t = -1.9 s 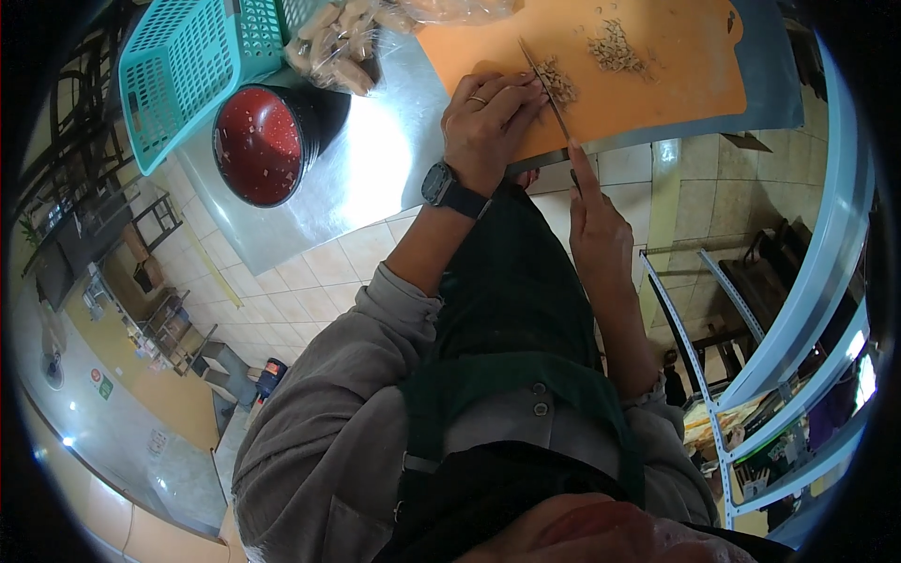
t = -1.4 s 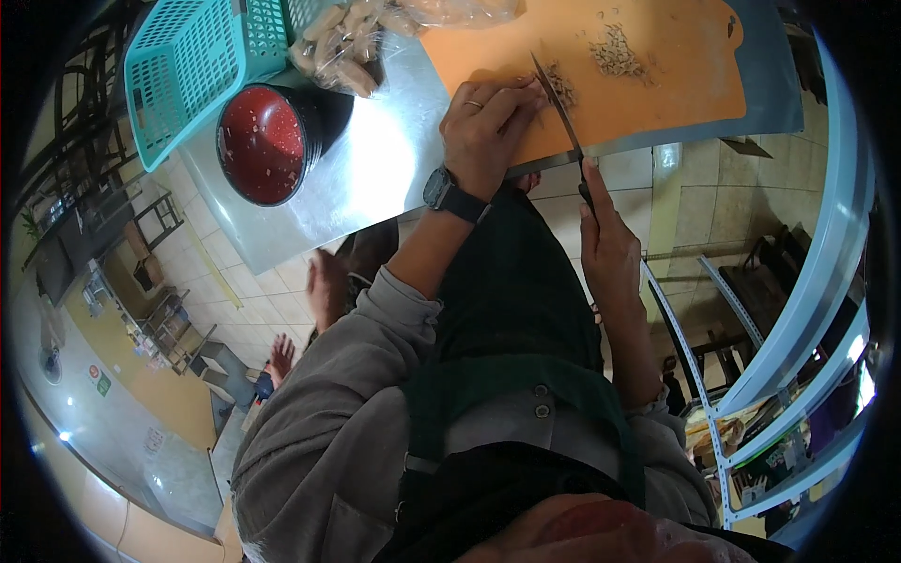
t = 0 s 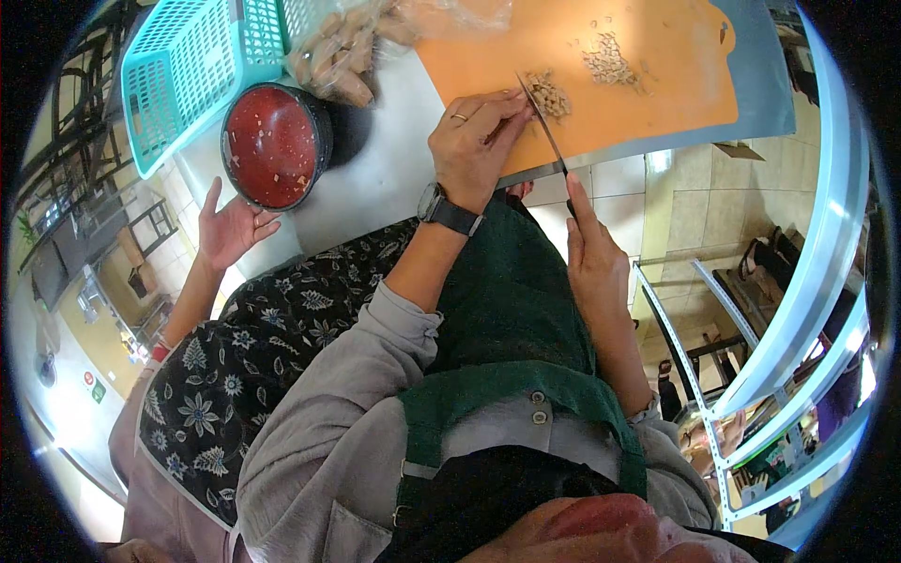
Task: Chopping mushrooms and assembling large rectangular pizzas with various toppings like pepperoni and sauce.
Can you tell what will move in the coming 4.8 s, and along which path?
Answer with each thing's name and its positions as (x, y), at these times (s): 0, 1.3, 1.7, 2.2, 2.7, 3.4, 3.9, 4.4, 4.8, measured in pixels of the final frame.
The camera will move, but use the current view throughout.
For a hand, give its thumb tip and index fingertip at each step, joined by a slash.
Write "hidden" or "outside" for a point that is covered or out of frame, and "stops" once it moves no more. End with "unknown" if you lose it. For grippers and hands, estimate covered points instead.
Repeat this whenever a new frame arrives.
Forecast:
black-handled kitchen knife: (560, 158) (558, 156) (549, 148) (557, 147) (549, 145) (551, 154) (540, 142) (539, 148) (533, 143)
pale sausage piece: (525, 103) (523, 106) (528, 111) (526, 105) (526, 109) (521, 111) (501, 109) (510, 109) (509, 110)
right hand: (568, 225)/(575, 175) (571, 224)/(574, 180) (557, 214)/(562, 165) (565, 214)/(575, 165) (556, 215)/(564, 166) (559, 225)/(566, 178) (548, 208)/(557, 159) (546, 217)/(552, 168) (542, 209)/(547, 162)

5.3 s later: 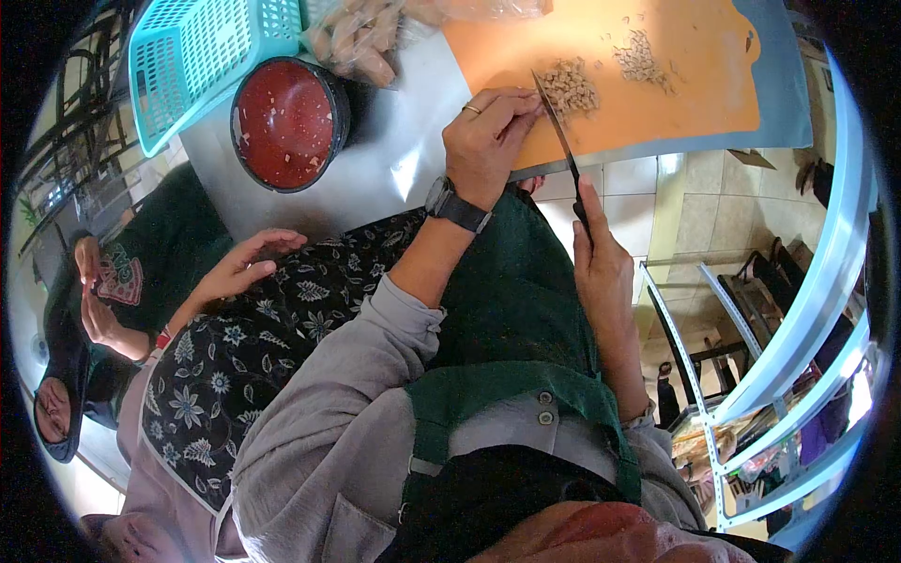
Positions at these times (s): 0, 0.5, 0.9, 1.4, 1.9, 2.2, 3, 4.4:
black-handled kitchen knife: (570, 156) (565, 151) (575, 152) (553, 139) (566, 147) (557, 150) (570, 161) (741, 105)
left hand: (535, 111)/(532, 101) (537, 118)/(534, 110) (535, 114)/(531, 107) (532, 114)/(530, 105) (531, 112)/(517, 102) (528, 111)/(513, 99) (531, 108)/(519, 93) (532, 79)/(528, 66)
right hand: (576, 226)/(586, 177) (567, 217)/(578, 166) (581, 220)/(592, 171) (557, 211)/(569, 160) (573, 216)/(583, 166) (566, 215)/(570, 167) (581, 214)/(580, 166) (735, 144)/(750, 124)

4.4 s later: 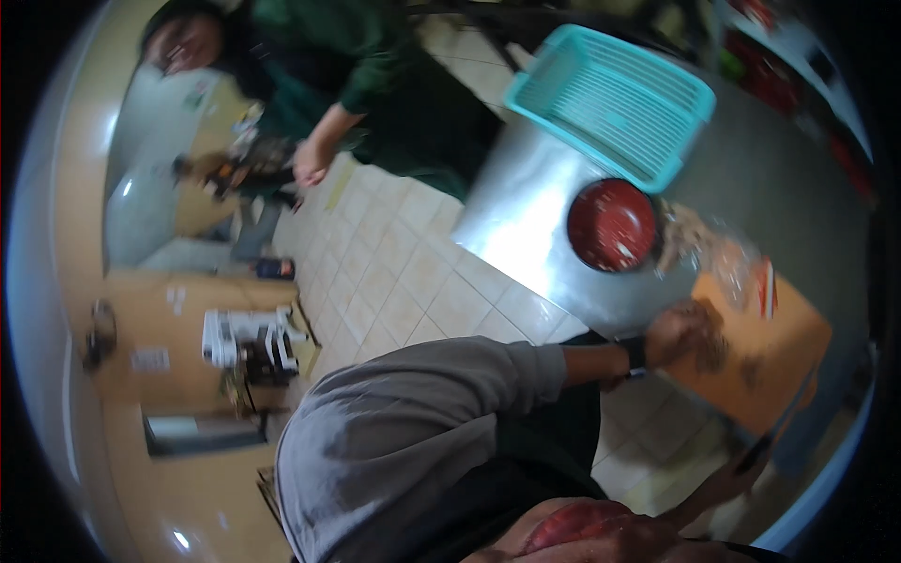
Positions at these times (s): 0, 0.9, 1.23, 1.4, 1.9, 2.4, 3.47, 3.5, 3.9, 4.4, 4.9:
black-handled kitchen knife: (776, 426) (791, 370) stops
handful of diced sausage: (750, 372) (744, 356) (731, 351) (727, 348) (725, 344) (721, 338) (664, 456) (646, 468) (440, 534) (371, 520) (353, 532)
handful of diced sausage: (711, 353) (713, 350) (719, 343) (718, 341) (723, 336) (723, 336) (723, 336) (723, 336) (723, 336) (723, 336) hidden
left hand: (705, 336)/(709, 328) (692, 365)/(722, 325) (702, 340)/(719, 314) (703, 332)/(719, 315) (702, 323)/(719, 310) (677, 315)/(691, 303) (685, 401)/(679, 418) (672, 420)/(664, 436) (538, 515)/(526, 515) (465, 550)/(456, 541) (375, 532)/(366, 525)
right hand: (755, 447)/(771, 442) (741, 369)/(756, 345) (749, 369)/(763, 344) (734, 358)/(747, 331) (716, 357)/(740, 339) (707, 360)/(717, 331) (672, 472)/(686, 444) (651, 494)/(668, 465) (431, 546)/(452, 542) (366, 528)/(377, 528) (348, 535)/(356, 537)

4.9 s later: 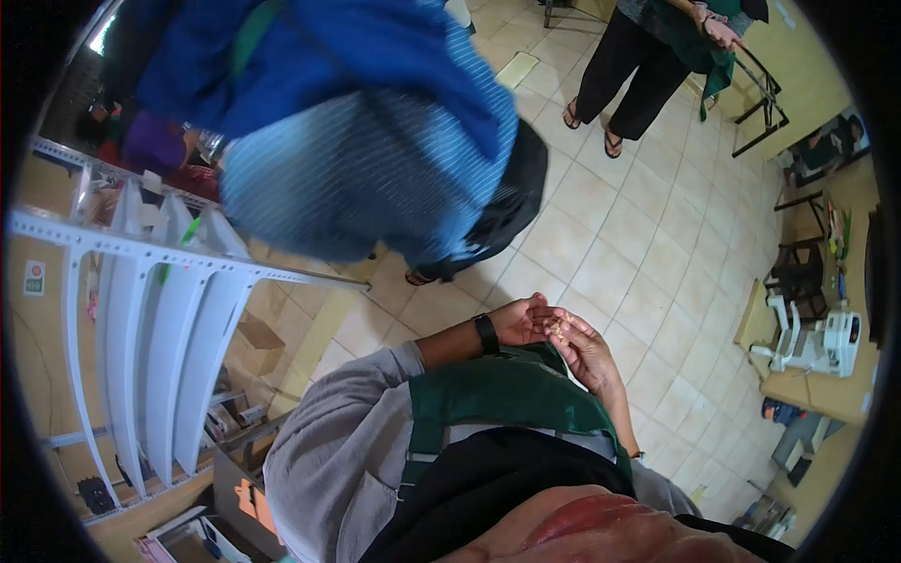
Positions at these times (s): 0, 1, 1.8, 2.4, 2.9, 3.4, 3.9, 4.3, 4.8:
handful of diced sausage: (559, 329) (567, 96) (368, 61) (277, 90) (273, 109) (280, 105) (289, 94) stops
left hand: (543, 300)/(559, 311) (550, 97)/(558, 95) (415, 113)/(418, 104) (428, 153)/(433, 147) (448, 166)/(454, 162) stops
right hand: (565, 324)/(556, 312) (565, 83)/(553, 87) (365, 51)/(358, 63) (273, 86)/(272, 92) (274, 106)/(273, 109) (283, 97)/(276, 105) (292, 89)/(287, 92) (299, 81)/(296, 82) (298, 74)/(295, 78)

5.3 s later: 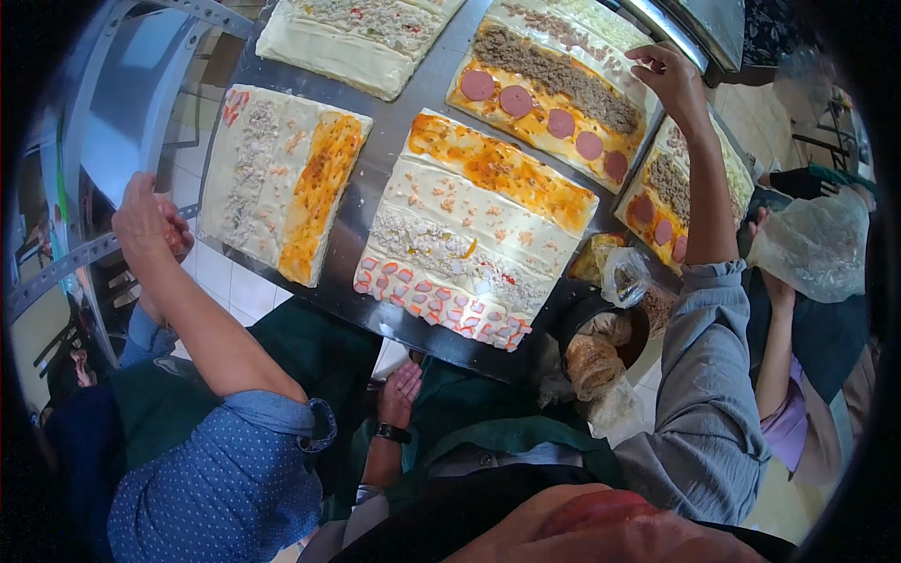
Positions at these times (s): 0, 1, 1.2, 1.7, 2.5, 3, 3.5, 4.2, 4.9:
left hand: (395, 370)/(408, 364) (365, 449)/(373, 446) (356, 474)/(363, 476) (369, 508)/(369, 504) (210, 429)/(211, 422) (152, 375)/(153, 368) (94, 292)/(96, 284) (87, 263)/(83, 255) (95, 281)/(89, 278)
right hand: (639, 67)/(632, 53) (401, 451)/(398, 442) (347, 493)/(343, 488) (281, 485)/(280, 484) (131, 333)/(131, 327) (93, 265)/(91, 259) (88, 223)/(85, 221) (89, 250)/(85, 251) (87, 256)/(82, 253)

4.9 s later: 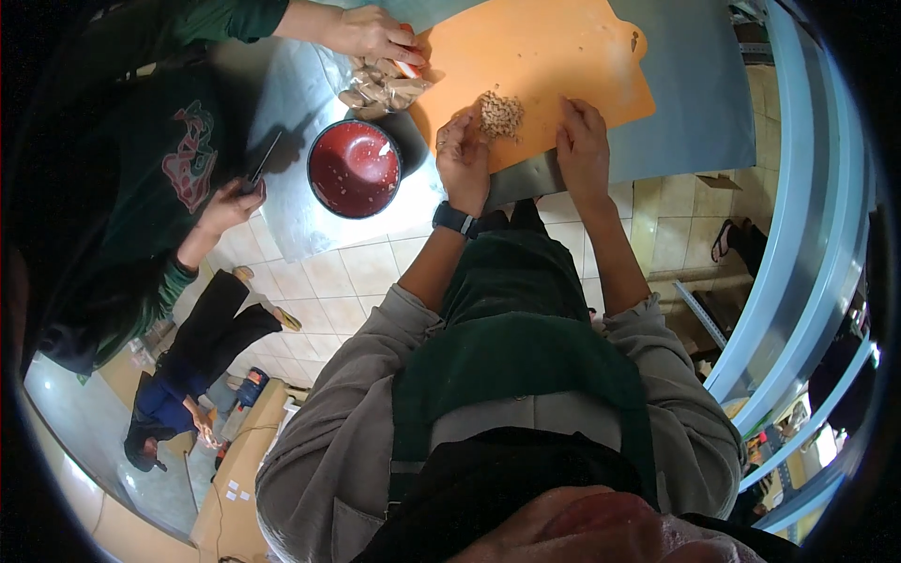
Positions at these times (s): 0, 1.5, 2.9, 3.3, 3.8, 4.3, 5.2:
handful of diced sausage: (498, 115) (489, 111) (587, 426) (530, 477) (500, 501) (474, 499) (570, 504)
orange cutting board: (529, 76) (507, 76) stops
left hand: (481, 142)/(472, 111) (467, 182)/(460, 162) (582, 364)/(577, 373) (532, 435)/(523, 438) (506, 469)/(499, 470) (474, 475)/(469, 475) (575, 471)/(574, 471)
right hand: (560, 129)/(557, 101) (504, 117)/(486, 100) (591, 411)/(601, 394) (527, 467)/(536, 461) (493, 492)/(500, 488) (470, 494)/(475, 488) (569, 497)/(574, 493)

